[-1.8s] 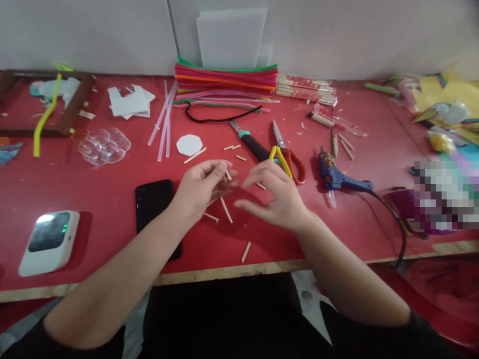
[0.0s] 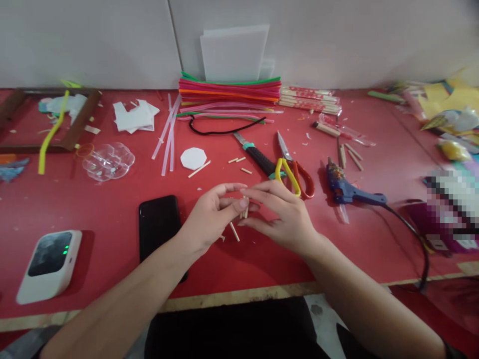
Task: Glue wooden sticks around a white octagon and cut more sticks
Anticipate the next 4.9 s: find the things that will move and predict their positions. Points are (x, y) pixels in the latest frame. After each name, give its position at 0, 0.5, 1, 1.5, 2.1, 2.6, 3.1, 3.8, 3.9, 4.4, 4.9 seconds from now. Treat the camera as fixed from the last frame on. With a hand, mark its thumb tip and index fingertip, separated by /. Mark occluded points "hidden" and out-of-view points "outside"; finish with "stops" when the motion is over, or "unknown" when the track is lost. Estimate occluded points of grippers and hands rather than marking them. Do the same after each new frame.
short wooden stick: (245, 209) (244, 213) (248, 210) (232, 193) (216, 180) (219, 183) (228, 190) (235, 200) (239, 205) (241, 208) (253, 221)
short wooden stick: (242, 210) (242, 214) (246, 210) (229, 194) (213, 181) (216, 183) (226, 191) (232, 200) (236, 204) (238, 207) (251, 221)
short wooden stick: (247, 209) (247, 214) (251, 213) (235, 195) (220, 180) (223, 185) (230, 190) (238, 202) (241, 207) (243, 209) (255, 220)
short wooden stick: hidden hidden hidden (266, 201) (283, 200) (267, 197) (242, 193) (242, 205) (244, 208) (245, 212) (257, 221)
left hand: (254, 199)/(247, 188) (252, 203)/(255, 197) (259, 209)/(262, 204) (243, 196)/(239, 196) (223, 178)/(220, 177) (226, 180)/(222, 179) (240, 189)/(235, 191) (246, 197)/(245, 197) (248, 200)/(247, 203) (255, 206)/(249, 208) (225, 186)/(224, 187)
right hand: (240, 220)/(239, 193) (241, 222)/(240, 201) (243, 221)/(243, 199) (264, 192)/(268, 186) (281, 186)/(281, 180) (282, 198)/(281, 203) (247, 192)/(244, 188) (236, 221)/(231, 187) (239, 215)/(231, 190) (239, 215)/(233, 199) (254, 227)/(244, 209)

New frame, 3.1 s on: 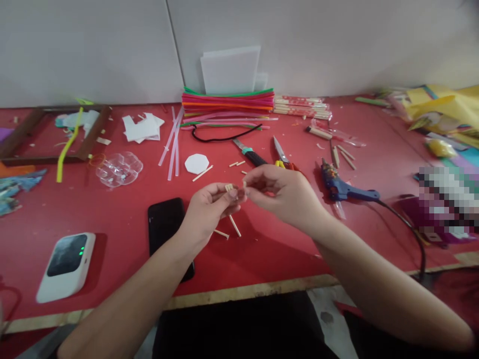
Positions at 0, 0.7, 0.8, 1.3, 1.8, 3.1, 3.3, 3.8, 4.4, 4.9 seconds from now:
longer wooden stick: (235, 225) (235, 225) (235, 225) (235, 225) (235, 225) (229, 191) (223, 190) (229, 200) (242, 203) (239, 200)
short wooden stick: (230, 188) (237, 198) (240, 201) (242, 204) (254, 219) stops
short wooden stick: (228, 189) (234, 198) (237, 202) (239, 204) (252, 220) stops
short wooden stick: (232, 187) (240, 199) (242, 202) (244, 205) (257, 217) (261, 221) stops
short wooden stick: (242, 190) (243, 200) (245, 203) (246, 205) (258, 217) (249, 193) (244, 193) stops
left hand: (240, 188)/(236, 191) (246, 195)/(245, 196) (248, 198)/(247, 201) (255, 203)/(249, 206) (227, 186)/(225, 187) (229, 197)/(232, 198) (226, 195)/(228, 194) (237, 203)/(228, 205) (230, 205)/(243, 204) (236, 204)/(239, 202)
right hand: (247, 191)/(245, 187) (238, 218)/(232, 187) (240, 213)/(232, 189) (241, 212)/(234, 197) (255, 226)/(245, 209) (249, 201)/(239, 189) (246, 204)/(238, 184) (248, 198)/(243, 199) (254, 203)/(249, 209) (248, 201)/(242, 203)

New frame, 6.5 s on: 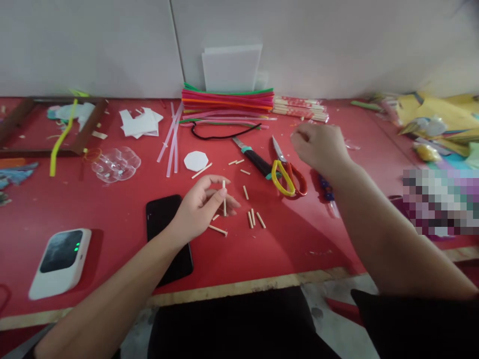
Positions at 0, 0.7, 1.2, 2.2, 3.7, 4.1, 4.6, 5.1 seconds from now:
longer wooden stick: (225, 198) (221, 196) (226, 196) (242, 207) (229, 194) (225, 190) (228, 190) (229, 189)
short wooden stick: (245, 192) (245, 192) (237, 186) hidden (233, 198) (231, 202) (227, 196) (228, 196)
left hand: (228, 188)/(226, 185) (226, 186)/(219, 187) (225, 185)/(221, 185) (244, 214)/(241, 214) (240, 211)/(234, 202) (234, 202)/(230, 198) (237, 202)/(235, 203) (239, 203)/(236, 200)
right hand: (296, 136)/(296, 147) (248, 198)/(243, 187) (241, 190)/(241, 189) (250, 183)/(243, 185) (244, 201)/(226, 205) (244, 210)/(222, 195) (235, 210)/(235, 173) (234, 207)/(234, 175)

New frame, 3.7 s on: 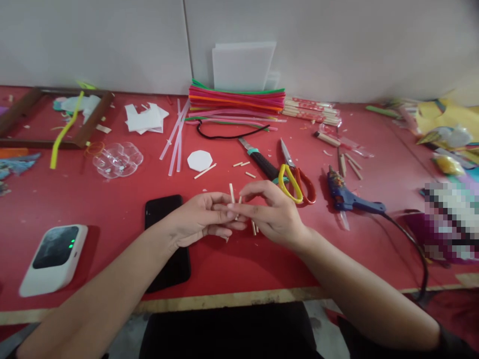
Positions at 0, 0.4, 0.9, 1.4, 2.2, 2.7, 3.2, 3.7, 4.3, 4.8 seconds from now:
longer wooden stick: (233, 198) (228, 194) (232, 194) (233, 193) (230, 193) (228, 190) (239, 210) (247, 213) (248, 215) (246, 220)
short wooden stick: (239, 206) (238, 210) (235, 204) (235, 203) (233, 201) (233, 197) (243, 221) (243, 217) hidden hidden
left hand: (243, 218)/(237, 207) (238, 207)/(234, 203) (242, 208)/(238, 208) (243, 209)/(240, 205) (244, 210)/(242, 207) (245, 208)/(242, 206) (250, 232)/(252, 229) (241, 222)/(241, 224) (233, 219)/(235, 207) (231, 217)/(242, 189)
right hand: (248, 206)/(229, 210) (248, 217)/(226, 200) (239, 216)/(241, 177) (237, 213)/(240, 180) (241, 212)/(237, 191) (241, 210)/(236, 191) (245, 210)/(237, 206) (243, 221)/(240, 214) (244, 219)/(238, 219) (242, 217)/(236, 223)

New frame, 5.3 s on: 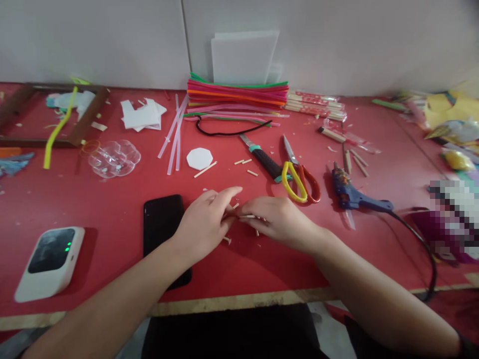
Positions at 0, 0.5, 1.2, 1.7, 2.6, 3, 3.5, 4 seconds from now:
longer wooden stick: (248, 216) (244, 214) (253, 203) (256, 197) (255, 200) (258, 203) (260, 200) (253, 202)
short wooden stick: hidden hidden (248, 218) (247, 206) (247, 210) (251, 218) (250, 212) (249, 211)
left hand: (229, 215)/(240, 191) (216, 216)/(232, 204) (247, 224)/(239, 218) (248, 220)/(245, 223) (251, 224)/(246, 228) (249, 223)/(252, 229) (253, 224)/(255, 221) (255, 225)/(254, 235)
right hand: (245, 217)/(237, 219) (240, 215)/(234, 216) (247, 215)/(242, 191) (244, 209)/(247, 180) (245, 210)/(241, 209) (253, 206)/(249, 209) (252, 208)/(250, 210) (251, 211)/(246, 211)

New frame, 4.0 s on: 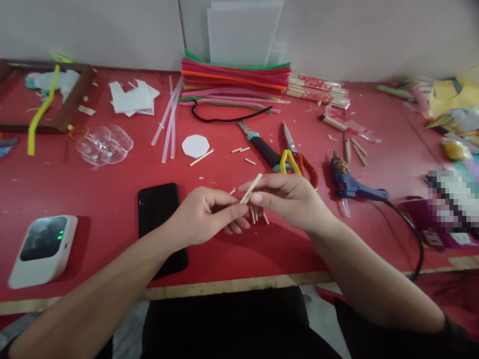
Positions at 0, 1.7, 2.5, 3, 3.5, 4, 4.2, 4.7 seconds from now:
scissors with yellow and red handles: (294, 160) (322, 252) (305, 246) (300, 241) (295, 236) (302, 242) (305, 246) (305, 251)
longer wooden stick: (251, 189) (249, 197) (247, 197) (244, 196) (242, 198) (247, 203) (249, 205) (249, 208)
short wooden stick: (246, 198) (245, 208) (243, 207) (240, 206) (239, 206) (244, 210) (246, 212) (245, 216)
left hand: (252, 212)/(250, 222) (250, 222)/(248, 237) (245, 222)/(245, 236) (242, 216)/(240, 227) (240, 217)/(240, 228) (250, 219)/(249, 232) (252, 224)/(250, 234) (252, 230)/(250, 229)
right hand: (248, 198)/(243, 198) (304, 267)/(313, 260) (285, 264)/(283, 247) (267, 250)/(291, 258) (271, 251)/(298, 265) (279, 251)/(302, 263) (283, 252)/(302, 262) (284, 256)/(301, 264)

